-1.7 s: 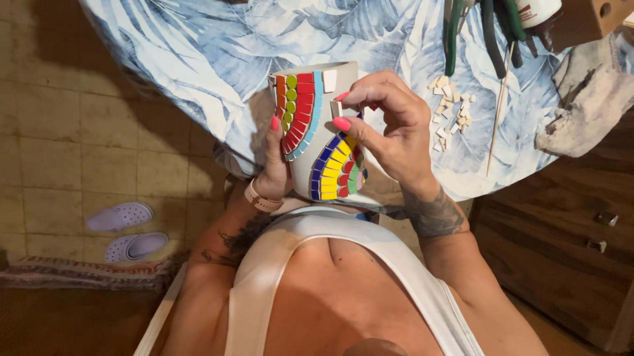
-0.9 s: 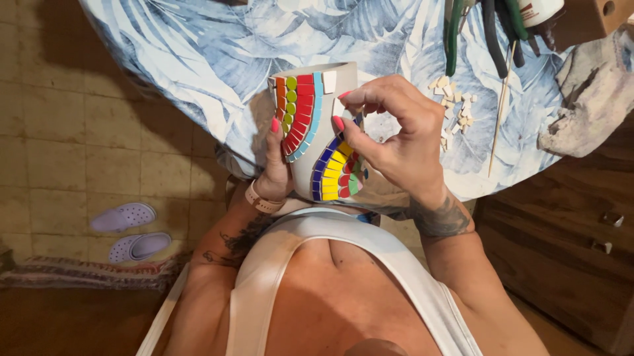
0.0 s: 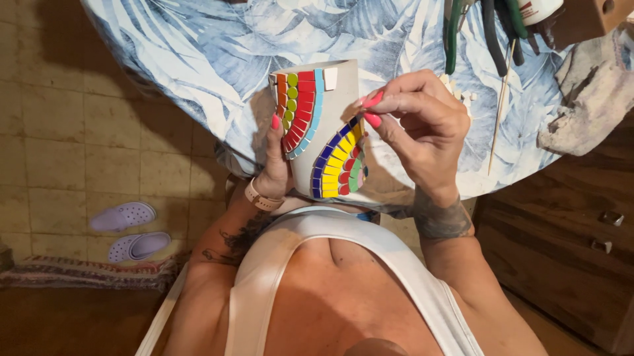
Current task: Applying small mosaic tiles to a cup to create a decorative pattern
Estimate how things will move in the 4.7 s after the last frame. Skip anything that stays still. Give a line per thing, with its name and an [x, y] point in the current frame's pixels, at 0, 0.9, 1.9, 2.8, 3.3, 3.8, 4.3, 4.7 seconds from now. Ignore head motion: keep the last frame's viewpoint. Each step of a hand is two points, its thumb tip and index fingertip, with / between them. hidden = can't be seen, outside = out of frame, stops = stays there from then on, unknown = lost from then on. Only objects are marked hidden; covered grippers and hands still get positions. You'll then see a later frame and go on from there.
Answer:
mosaic-decorated gray cup: [320, 129] [321, 128] [322, 130] [322, 130] [322, 130] [322, 130] [318, 127] [314, 117]
white mosaic tile: [361, 111] [336, 106] [331, 100] [326, 98] [325, 96] [325, 97] [324, 97] [313, 88]
left hand: [271, 119]/[347, 105] [274, 120]/[321, 99] [277, 120]/[315, 98] [277, 119]/[316, 97] unknown
right hand: [369, 112]/[374, 104] [336, 112]/[353, 104] [336, 106]/[345, 101] [332, 106]/[340, 101] [332, 102]/[341, 99] [331, 103]/[340, 100] [462, 110]/[468, 109] [504, 141]/[506, 138]

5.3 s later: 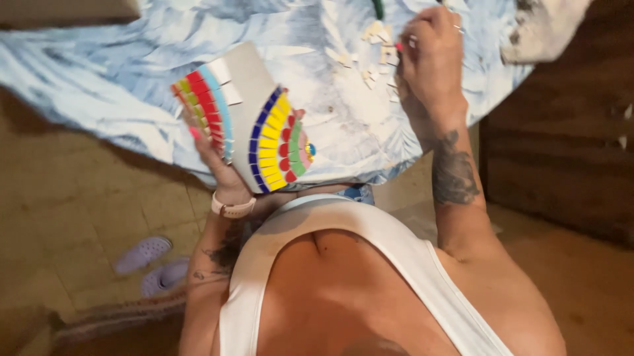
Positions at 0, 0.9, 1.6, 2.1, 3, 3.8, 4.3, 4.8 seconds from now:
mosaic-decorated gray cup: [244, 119] [233, 120] [220, 126] [245, 124] stops
white mosaic tile: [231, 94] [232, 90] [220, 95] [250, 92] stops
white mosaic tile: hidden [248, 130] [241, 127] [224, 124] [224, 125] [225, 120] stops
left hand: [194, 135]/[266, 87] [187, 125]/[224, 100] [182, 123]/[228, 92] [196, 123]/[239, 99] [206, 132]/[242, 102] stops
right hand: [406, 41]/[406, 38] [261, 137]/[254, 141] [246, 132]/[254, 118] [230, 127]/[238, 118] [225, 129]/[238, 121] [230, 127]/[238, 120] stops

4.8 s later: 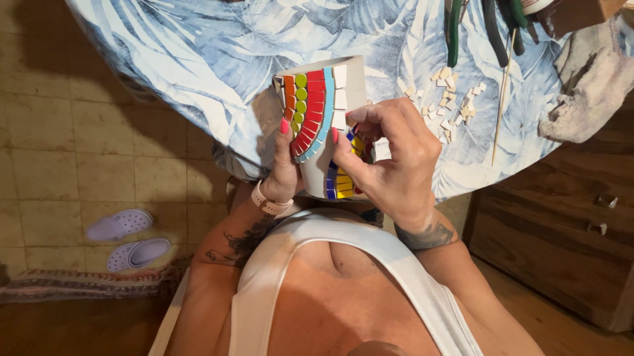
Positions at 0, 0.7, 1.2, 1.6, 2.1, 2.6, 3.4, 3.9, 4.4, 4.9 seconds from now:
mosaic-decorated gray cup: [323, 129] [325, 127] [329, 123] [338, 127] [325, 127] [322, 125] [336, 117] [340, 114] [329, 114] [337, 114]
white mosaic tile: [341, 99] [337, 96] [338, 89] [343, 94] [339, 96] [337, 97] [334, 96] [336, 95] [324, 95] [335, 94]
white mosaic tile: [339, 120] [335, 117] [336, 110] [342, 116] [347, 121] [352, 122] [491, 125] hidden hidden hidden
left hand: [282, 123]/[320, 103] [283, 116]/[327, 93] [301, 112]/[340, 89] [304, 115]/[343, 98] [285, 126]/[318, 101] [285, 127]/[311, 98] [297, 127]/[363, 100] [299, 123]/[370, 101] [292, 121]/[348, 94] [291, 122]/[371, 101]
right hand: [338, 127]/[353, 123] [412, 120]/[420, 122] [427, 127]/[427, 144] [415, 127]/[416, 141] [349, 133]/[371, 128] [347, 127]/[368, 121] [489, 128]/[496, 136] [468, 81]/[480, 85] [471, 92]/[478, 88] [450, 79]/[465, 57]

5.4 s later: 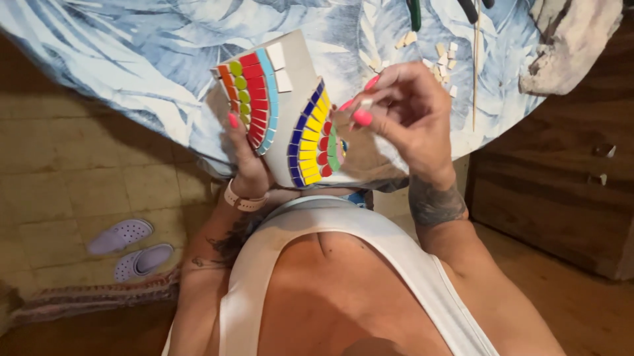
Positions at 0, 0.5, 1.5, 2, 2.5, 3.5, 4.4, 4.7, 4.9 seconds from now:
mosaic-decorated gray cup: [278, 111] [279, 117] [278, 117] [281, 117] [280, 117] [280, 117] [292, 121] [299, 124] [302, 115]
white mosaic tile: [366, 104] [291, 122] [282, 116] [282, 112] [280, 111] [280, 111] [286, 109] [293, 109] [295, 102]
left hand: [231, 119]/[279, 83] [232, 122]/[278, 90] [234, 122]/[273, 93] [236, 121]/[273, 95] [235, 122]/[271, 94] [235, 122]/[271, 94] [243, 121]/[293, 83] [260, 124]/[303, 91] [253, 117]/[304, 75]
right hand: [359, 105]/[375, 89] [294, 122]/[294, 103] [284, 130]/[299, 111] [282, 124]/[298, 108] [281, 123]/[296, 109] [281, 124]/[294, 109] [419, 118]/[428, 114] [425, 119]/[431, 117] [432, 118]/[437, 116]

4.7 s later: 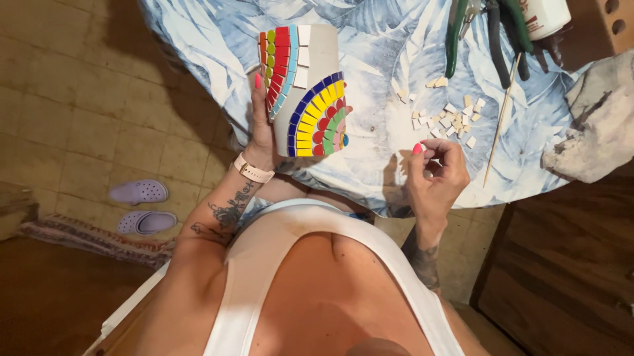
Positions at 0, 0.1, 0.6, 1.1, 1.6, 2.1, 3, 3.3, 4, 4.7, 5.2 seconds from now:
mosaic-decorated gray cup: [303, 91] [309, 88] [299, 87] [312, 79] [312, 82] [299, 88] [298, 102] [299, 104] [298, 96] [298, 94] [296, 91]
white mosaic tile: [303, 56] [310, 55] [287, 60] [299, 55] [299, 58] [290, 63] [303, 72] [305, 74] [302, 63] [298, 61] [295, 61]
white mosaic tile: [301, 77] [307, 75] [286, 81] [298, 76] [297, 78] [288, 83] [301, 92] [302, 93] [299, 83] [295, 81] [292, 81]
white mosaic tile: hidden hidden hidden hidden hidden [461, 77] [310, 73] [311, 75] [452, 94] hidden hidden
left hand: [270, 73]/[317, 71] [268, 70]/[323, 61] [257, 83]/[317, 71] [268, 72]/[349, 74] [268, 76]/[352, 82] [257, 81]/[331, 76] [253, 88]/[299, 72] [253, 90]/[301, 75] [249, 78]/[330, 82] [248, 81]/[325, 78] [252, 79]/[330, 81]
right hand: [423, 144]/[429, 144] [430, 146]/[435, 146] [511, 145]/[512, 138] [479, 109]/[482, 99] [472, 101]/[480, 102] [462, 83]/[461, 76] [311, 73]/[311, 69] [310, 74]/[312, 70] [437, 98]/[438, 88] [452, 106]/[450, 100] [504, 121]/[503, 114]

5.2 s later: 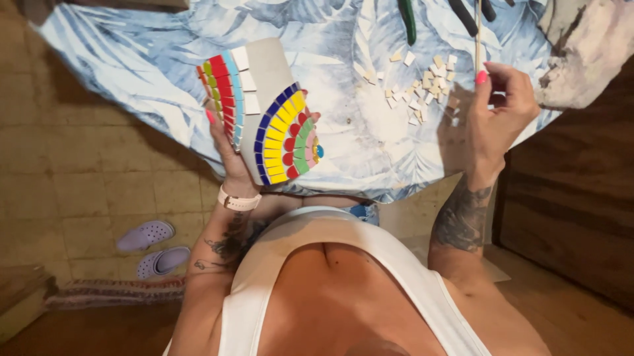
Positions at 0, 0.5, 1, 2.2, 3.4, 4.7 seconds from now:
mosaic-decorated gray cup: [259, 112] [252, 103] [278, 96] [265, 107] [262, 100] [267, 118]
white mosaic tile: [247, 81] [230, 79] [254, 73] [258, 74] [249, 77] [269, 89]
white mosaic tile: [251, 103] [235, 102] [258, 96] [262, 97] [253, 99] [271, 110]
white mosaic tile: hidden hidden hidden hidden [463, 72] [296, 103]
left hand: [207, 117]/[291, 88] [210, 122]/[221, 86] [226, 101]/[318, 84] [213, 112]/[262, 77] [215, 110]/[300, 84] [218, 116]/[252, 88]
right hand: [487, 74]/[485, 67] [385, 122]/[425, 82] [427, 111]/[476, 72] [446, 74]/[446, 73] [472, 71]/[470, 71] [301, 103]/[301, 95]

